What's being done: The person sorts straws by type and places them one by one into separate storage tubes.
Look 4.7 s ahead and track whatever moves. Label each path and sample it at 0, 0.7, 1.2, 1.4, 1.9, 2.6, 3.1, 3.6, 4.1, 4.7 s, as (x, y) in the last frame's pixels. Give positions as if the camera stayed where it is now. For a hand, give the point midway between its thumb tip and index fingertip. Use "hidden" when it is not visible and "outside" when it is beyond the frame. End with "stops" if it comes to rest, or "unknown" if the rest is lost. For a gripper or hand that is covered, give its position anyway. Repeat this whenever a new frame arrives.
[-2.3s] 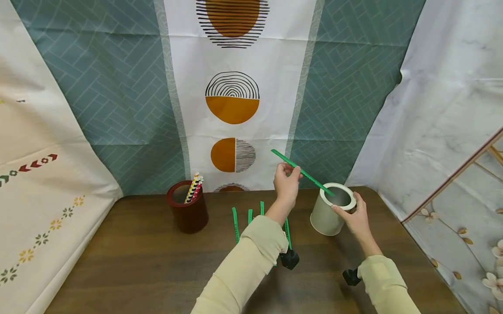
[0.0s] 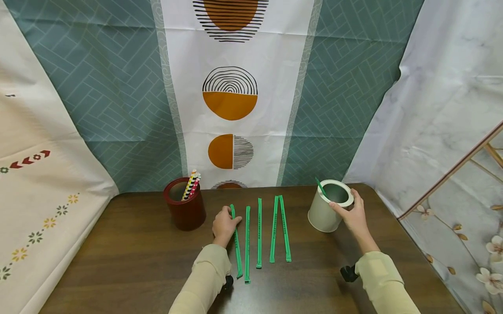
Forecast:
green wrapped straw: (237, 241) (237, 241) (241, 236) (247, 231) (261, 215) (290, 197) (302, 181) (311, 176) (322, 188) hidden
left hand: (234, 215) (231, 216) (236, 209) (241, 203) (254, 187) (271, 169) (280, 161) (291, 163) (306, 173) (298, 177)

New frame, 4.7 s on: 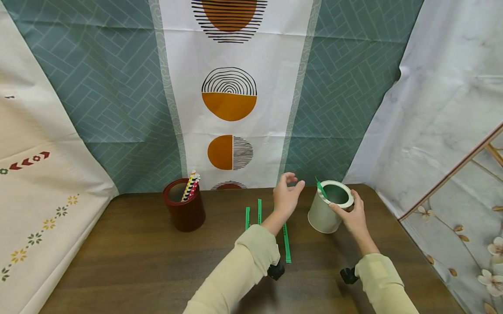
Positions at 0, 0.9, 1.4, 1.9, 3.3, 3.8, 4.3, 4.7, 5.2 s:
green wrapped straw: (248, 225) (248, 225) (248, 225) (248, 225) (242, 236) (245, 227) (257, 221) (270, 210) (284, 194)
left hand: (297, 178) (258, 196) (249, 209) (247, 216) (246, 209) (251, 199) (260, 191) (268, 183) (273, 170)

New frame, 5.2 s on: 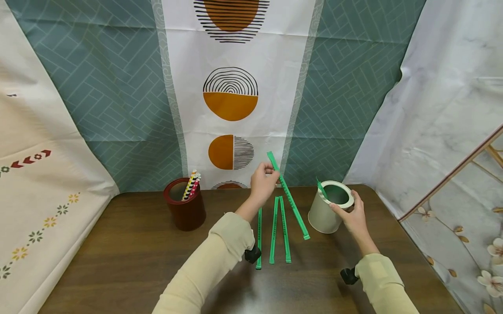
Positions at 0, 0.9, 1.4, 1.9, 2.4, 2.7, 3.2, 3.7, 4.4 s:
green wrapped straw: (288, 195) (300, 173) (309, 176) (318, 183) (322, 190) hidden hidden hidden hidden
left hand: (274, 170) (281, 161) (295, 164) (305, 173) (310, 182) (312, 186) (293, 193) (270, 202) (263, 210)

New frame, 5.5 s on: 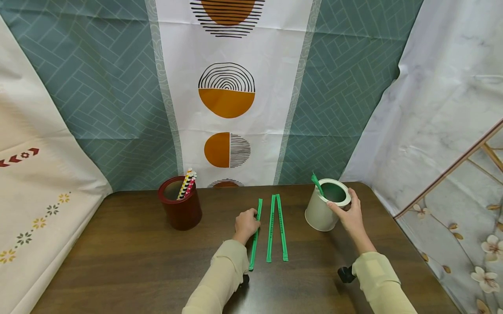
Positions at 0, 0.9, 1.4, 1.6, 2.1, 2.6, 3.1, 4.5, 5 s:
green wrapped straw: (256, 234) (262, 224) (269, 209) (273, 202) (287, 187) (299, 172) (308, 171) hidden hidden
left hand: (256, 218) (260, 203) (265, 188) (268, 183) (277, 170) (288, 159) (297, 161) (309, 185) (288, 199)

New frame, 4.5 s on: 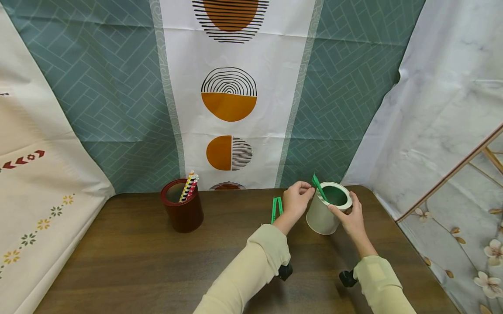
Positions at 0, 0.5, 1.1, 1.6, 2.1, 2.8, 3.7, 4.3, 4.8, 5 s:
green wrapped straw: (273, 215) (273, 215) (273, 215) (272, 233) (273, 246) (272, 247) (270, 240) (276, 222) (287, 203) (291, 193)
left hand: (310, 188) (289, 202) (279, 218) (277, 224) (279, 228) (275, 229) (271, 220) (274, 202) (280, 184) (282, 175)

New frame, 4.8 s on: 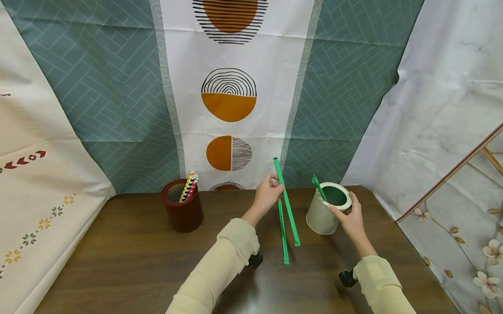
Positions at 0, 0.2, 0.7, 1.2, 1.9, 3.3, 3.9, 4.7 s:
green wrapped straw: (287, 201) (291, 192) (300, 175) (302, 174) (313, 183) hidden hidden hidden
green wrapped straw: (283, 230) (283, 230) (283, 230) (283, 230) (283, 230) (283, 230) (283, 230) (277, 238)
left hand: (280, 183) (281, 174) (287, 163) (292, 164) (302, 174) (290, 204) (289, 220) (278, 223)

